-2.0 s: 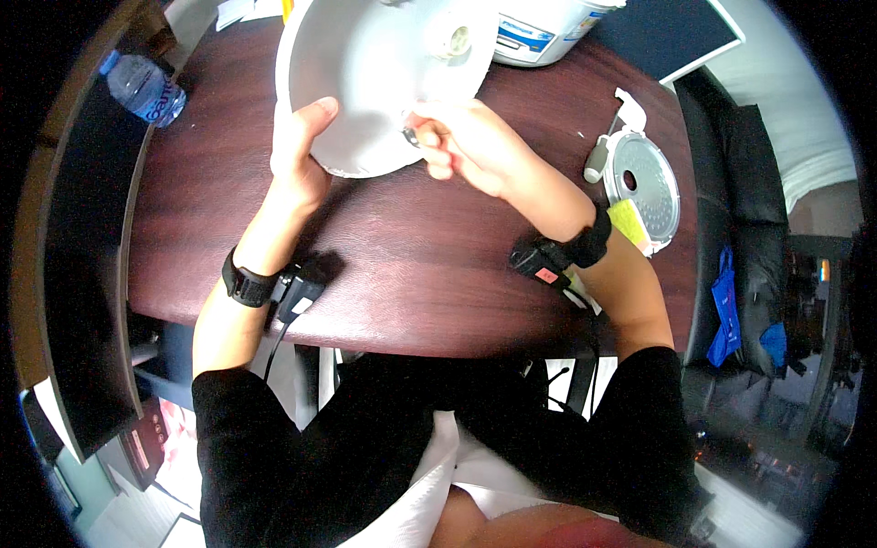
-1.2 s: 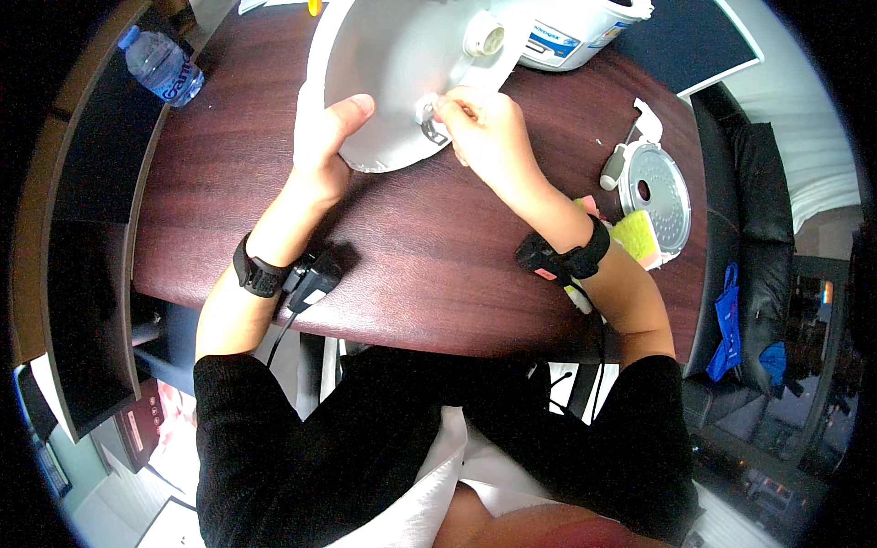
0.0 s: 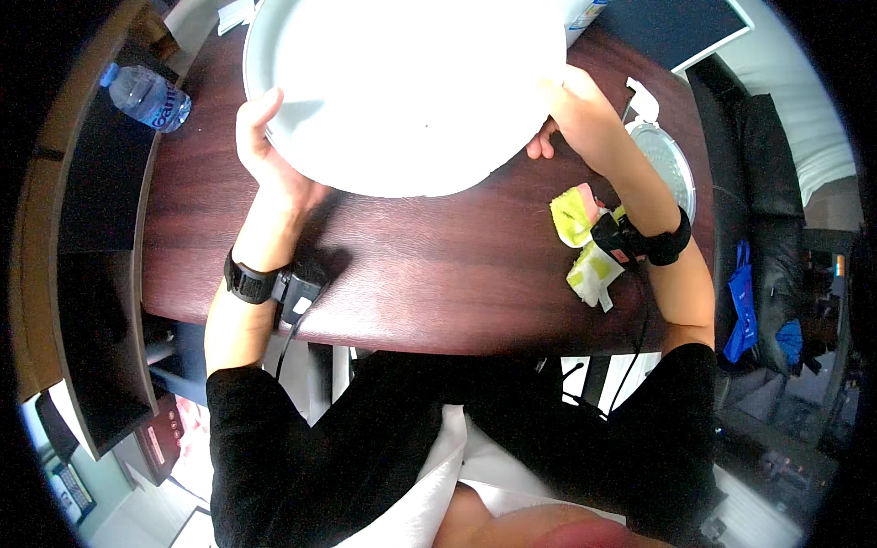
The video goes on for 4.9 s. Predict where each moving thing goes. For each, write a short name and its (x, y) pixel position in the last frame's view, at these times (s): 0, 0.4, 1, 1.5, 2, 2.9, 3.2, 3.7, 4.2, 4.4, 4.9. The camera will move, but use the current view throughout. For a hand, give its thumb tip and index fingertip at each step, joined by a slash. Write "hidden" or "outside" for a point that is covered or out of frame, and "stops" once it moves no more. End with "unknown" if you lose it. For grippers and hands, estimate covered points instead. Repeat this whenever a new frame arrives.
small metal bracket: hidden hidden (451, 142) (441, 147) (442, 145) (424, 144) (422, 143) (428, 149) (430, 154) (427, 153) (422, 149)
left hand: (268, 88)/(313, 58) (272, 86)/(330, 55) (287, 88)/(338, 55) (289, 86)/(345, 58) (299, 78)/(347, 54) (320, 87)/(354, 65) (321, 87)/(359, 67) (326, 84)/(365, 63) stops
right hand: (522, 79)/(513, 105) (522, 82)/(511, 106) (470, 117)/(471, 97) (461, 124)/(449, 113) (457, 118)/(454, 107) (592, 118)/(607, 123) (597, 125)/(610, 123) (448, 134)/(453, 126) (435, 133)/(440, 124) (435, 131)/(436, 120) (432, 120)/(435, 115)

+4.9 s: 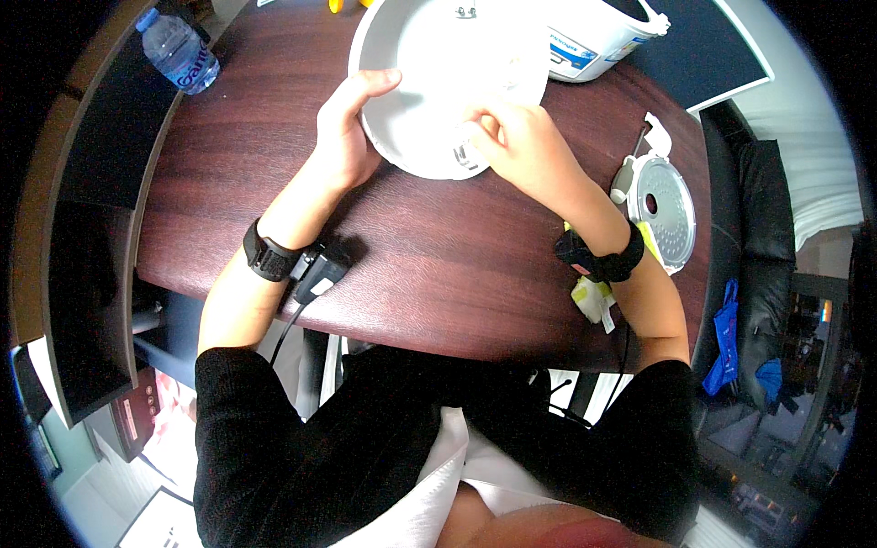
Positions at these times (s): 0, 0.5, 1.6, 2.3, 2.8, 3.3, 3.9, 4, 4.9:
white rice cooker lid: (447, 75) (444, 75) outside outside outside outside stops
small metal bracket: (463, 152) (460, 151) (548, 42) (530, 39) (522, 47) (524, 47) (528, 53) stops
left hand: (388, 69)/(419, 64) (387, 66)/(412, 63) outside outside (485, 0)/outside outside outside outside outside
right hand: (471, 126)/(474, 122) (462, 125)/(469, 120) (536, 28)/(547, 28) (514, 42)/(517, 49) (505, 46)/(499, 57) (518, 40)/(521, 32) (520, 37)/(529, 30) (521, 36)/(535, 33) (539, 31)/(545, 27)

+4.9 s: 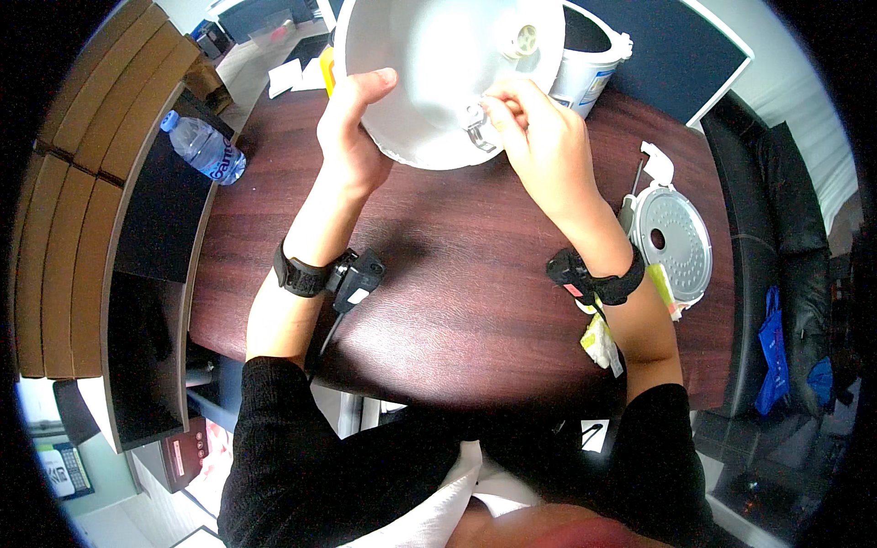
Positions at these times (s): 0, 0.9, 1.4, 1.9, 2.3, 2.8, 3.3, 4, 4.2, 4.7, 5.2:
white rice cooker lid: (448, 66) (449, 68) (455, 70) (455, 71) (459, 72) (463, 74) (464, 73) (468, 73) (466, 73) (471, 73) (479, 75)
left hand: (382, 72)/(401, 44) (389, 75)/(402, 51) (401, 82)/(407, 48) (400, 84)/(406, 52) (395, 85)/(403, 55) (403, 90)/(413, 58) (421, 89)/(425, 48) (426, 98)/(434, 60) (426, 95)/(434, 62) (439, 104)/(440, 64) (452, 112)/(448, 59)
right hand: (489, 105)/(495, 98) (477, 122)/(491, 125) (481, 121)/(492, 127) (480, 121)/(492, 131) (478, 125)/(488, 131) (477, 119)/(473, 150) (486, 113)/(473, 147) (483, 117)/(470, 149) (476, 115)/(475, 142) (481, 117)/(471, 142) (484, 116)/(467, 140)

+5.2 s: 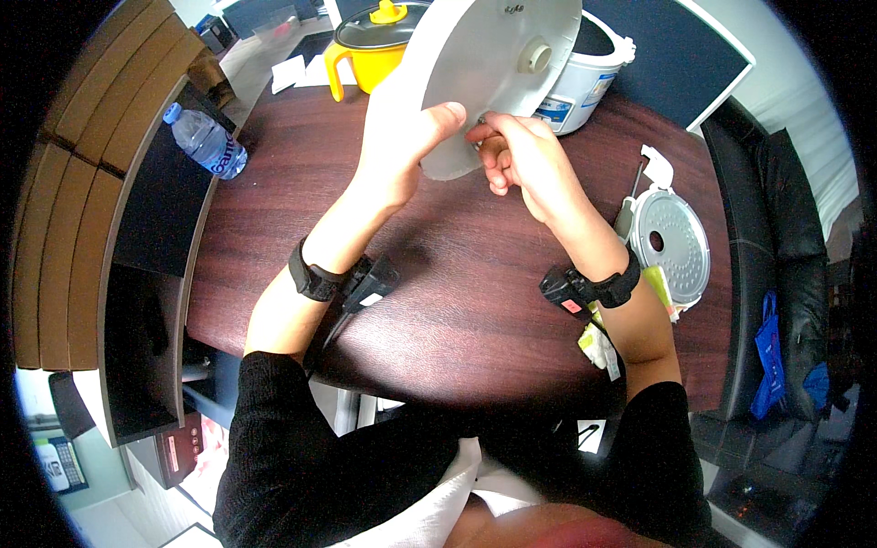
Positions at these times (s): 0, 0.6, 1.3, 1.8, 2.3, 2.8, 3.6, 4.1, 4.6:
white rice cooker lid: (486, 74) (484, 74) (461, 73) stops
left hand: (459, 110)/(455, 57) (456, 111)/(452, 60) (410, 80)/(414, 48) (414, 89)/(422, 55) (396, 70)/(407, 44) (396, 65)/(402, 44) (402, 61)/(417, 45) stops
right hand: (488, 115)/(471, 139) (486, 116)/(468, 144) (482, 121)/(493, 115) (480, 120)/(491, 117) (482, 121)/(491, 116) (484, 120)/(491, 107) (483, 128)/(489, 110) (482, 125)/(489, 113) (484, 131)/(491, 121)

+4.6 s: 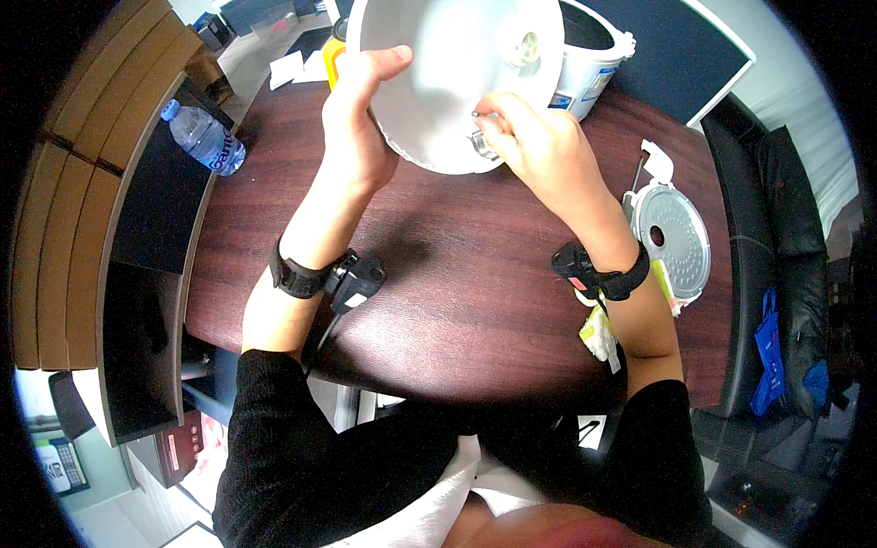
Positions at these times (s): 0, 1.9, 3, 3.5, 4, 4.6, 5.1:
white rice cooker lid: (455, 68) (464, 77) (491, 77) (486, 79) (479, 80) (484, 82) (487, 81)
left hand: (396, 48)/(411, 38) (419, 60)/(437, 58) (478, 116)/(472, 70) (470, 121)/(461, 65) (460, 112)/(449, 58) (473, 128)/(463, 71) (474, 132)/(461, 73)
right hand: (483, 124)/(490, 115) (479, 129)/(489, 134) (481, 113)/(472, 147) (486, 108)/(470, 147) (478, 113)/(475, 125) (479, 113)/(466, 134) (474, 115)/(465, 138)

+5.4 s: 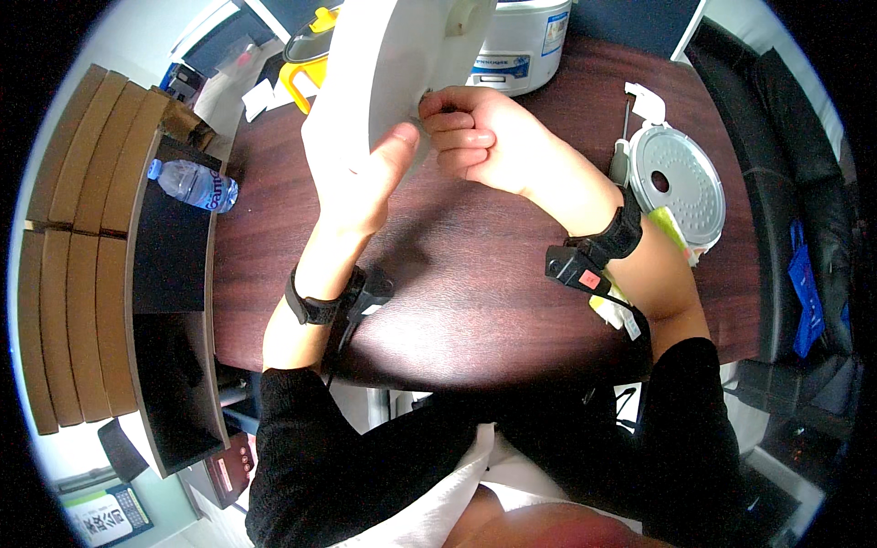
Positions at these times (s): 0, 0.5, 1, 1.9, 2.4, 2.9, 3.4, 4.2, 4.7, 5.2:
white rice cooker lid: (408, 66) (407, 63) (375, 69) (405, 142) (378, 137) (369, 141) (391, 146) (417, 164) (421, 142) (421, 141)
gray-handled screwdriver: (621, 158) (621, 158) (621, 158) (619, 159) (622, 158) (594, 128) (491, 72) (499, 79) (519, 71) (586, 177)
small metal bracket: hidden hidden (416, 122) (425, 225) (406, 211) (393, 213) (407, 215) (444, 218) (439, 196) (428, 198)
left hand: (410, 131)/(384, 74) (410, 133)/(381, 75) (336, 99)/(326, 49) (299, 131)/(335, 110) (313, 178)/(336, 148) (324, 187)/(340, 143) (338, 208)/(348, 147) (378, 163)/(404, 91) (388, 137)/(418, 71) (389, 128)/(420, 79)
right hand: (430, 96)/(428, 110) (425, 100)/(425, 118) (452, 63)/(441, 92) (600, 155)/(629, 170) (611, 157)/(637, 164) (602, 110)/(585, 124) (455, 67)/(462, 49) (458, 67)/(459, 64) (487, 64)/(485, 48) (586, 183)/(575, 149)

